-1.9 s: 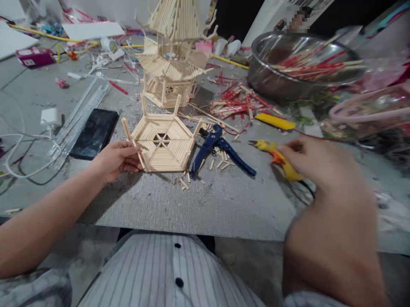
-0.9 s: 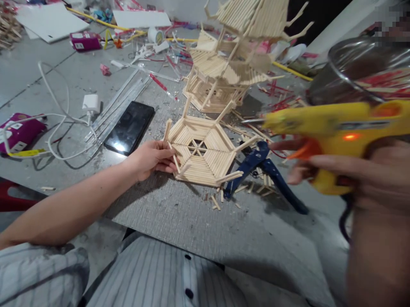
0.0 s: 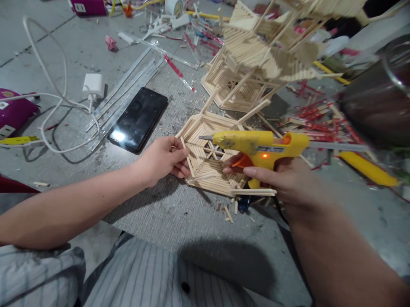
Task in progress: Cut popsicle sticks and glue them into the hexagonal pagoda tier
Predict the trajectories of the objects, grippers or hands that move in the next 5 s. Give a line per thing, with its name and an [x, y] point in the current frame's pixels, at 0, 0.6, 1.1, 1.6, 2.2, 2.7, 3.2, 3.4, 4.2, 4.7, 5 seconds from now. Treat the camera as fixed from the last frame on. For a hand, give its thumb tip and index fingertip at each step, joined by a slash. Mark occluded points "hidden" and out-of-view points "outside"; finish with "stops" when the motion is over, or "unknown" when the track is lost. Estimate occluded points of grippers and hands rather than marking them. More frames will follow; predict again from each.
yellow hot glue gun: [264, 149] [265, 148] [264, 147] [261, 147] [262, 147] [262, 148] [253, 146] [246, 143] [238, 142] stops
right hand: [241, 169]/[236, 162] [242, 169]/[236, 160] [242, 168]/[237, 160] [242, 168]/[234, 160] [242, 169]/[234, 162] [242, 169]/[233, 161] [238, 165]/[232, 161] [232, 163]/[229, 161] [225, 161]/[225, 156] stops

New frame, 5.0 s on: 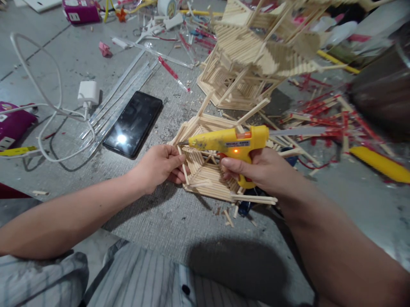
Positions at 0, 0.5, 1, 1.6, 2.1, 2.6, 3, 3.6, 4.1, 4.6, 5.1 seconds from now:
yellow hot glue gun: [233, 146] [235, 145] [237, 143] [237, 143] [248, 151] [260, 160] [268, 146] [263, 143] [257, 142] [249, 142] [249, 142]

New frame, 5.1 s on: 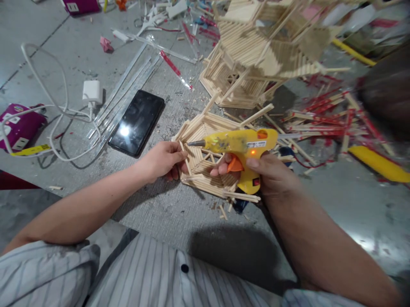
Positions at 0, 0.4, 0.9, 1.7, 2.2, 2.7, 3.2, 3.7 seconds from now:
yellow hot glue gun: [244, 147] [244, 146] [248, 143] [257, 144] [244, 144] [237, 143] [239, 143] [251, 151]
right hand: [247, 162]/[227, 160] [246, 161]/[232, 163] [247, 155]/[231, 155] [240, 162]/[234, 164] [227, 159]/[224, 157] [223, 158]/[219, 156] [226, 159]/[226, 161] [244, 170]/[226, 163]

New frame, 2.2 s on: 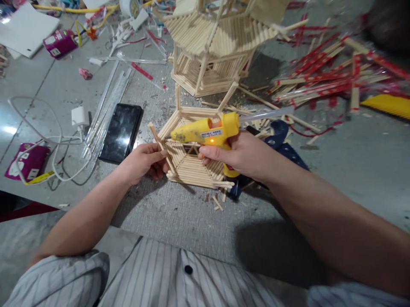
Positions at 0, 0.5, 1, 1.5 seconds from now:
right hand: [195, 153]/[198, 150] [191, 152]/[194, 150] [194, 153]/[200, 154] [207, 160]/[197, 156]

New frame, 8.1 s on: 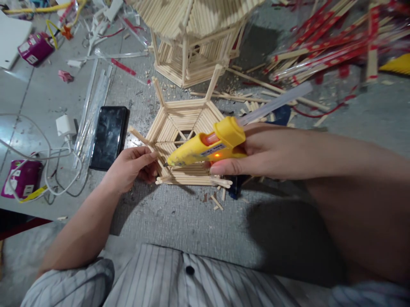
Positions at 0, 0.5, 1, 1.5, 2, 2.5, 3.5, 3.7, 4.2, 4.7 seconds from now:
yellow hot glue gun: [209, 147] hidden hidden hidden outside outside hidden hidden hidden hidden
blue cutting pliers: [280, 118] [280, 118] [280, 118] [280, 118] [280, 118] [280, 118] [323, 160] outside hidden hidden
short wooden rail stick: [162, 165] [154, 169] [150, 174] stops
left hand: [160, 154]/[154, 165] [160, 161]/[156, 170] [158, 200]/[151, 207] [180, 230]/[179, 224] [247, 265]/[230, 249] [247, 225]/[233, 213] [245, 223]/[241, 216] [254, 230]/[251, 214] [281, 256]/[264, 227] [237, 236]/[229, 218]
right hand: [207, 170]/[197, 164] [200, 170]/[208, 165] unknown

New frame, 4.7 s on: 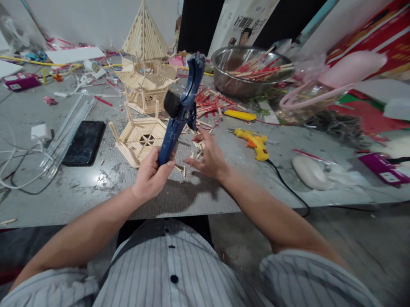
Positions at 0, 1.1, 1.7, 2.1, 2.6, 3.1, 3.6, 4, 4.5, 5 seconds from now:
blue cutting pliers: [183, 111] [207, 129] [220, 144] [218, 142] [191, 121] [191, 121] [195, 130] [193, 132] [222, 127] [224, 146]
hexagonal wooden stick tier: [146, 141] [147, 142] [145, 139] [139, 142] [138, 140] [138, 140] [138, 140] [138, 140] [138, 140] [132, 134]
long wooden stick: hidden hidden hidden hidden hidden hidden [194, 100] [194, 100] [223, 93] [197, 107]
left hand: [172, 160]/[170, 159] [182, 173]/[181, 170] [187, 181]/[186, 180] [187, 179]/[185, 177] [178, 167]/[178, 163] [177, 165]/[176, 161] [183, 165]/[184, 164] [185, 161]/[185, 163] [183, 159]/[184, 159] [175, 153]/[174, 146]
right hand: [183, 160]/[191, 136] [179, 147]/[175, 140] [166, 150]/[167, 135] [164, 147]/[160, 139] [186, 154]/[180, 154] unknown

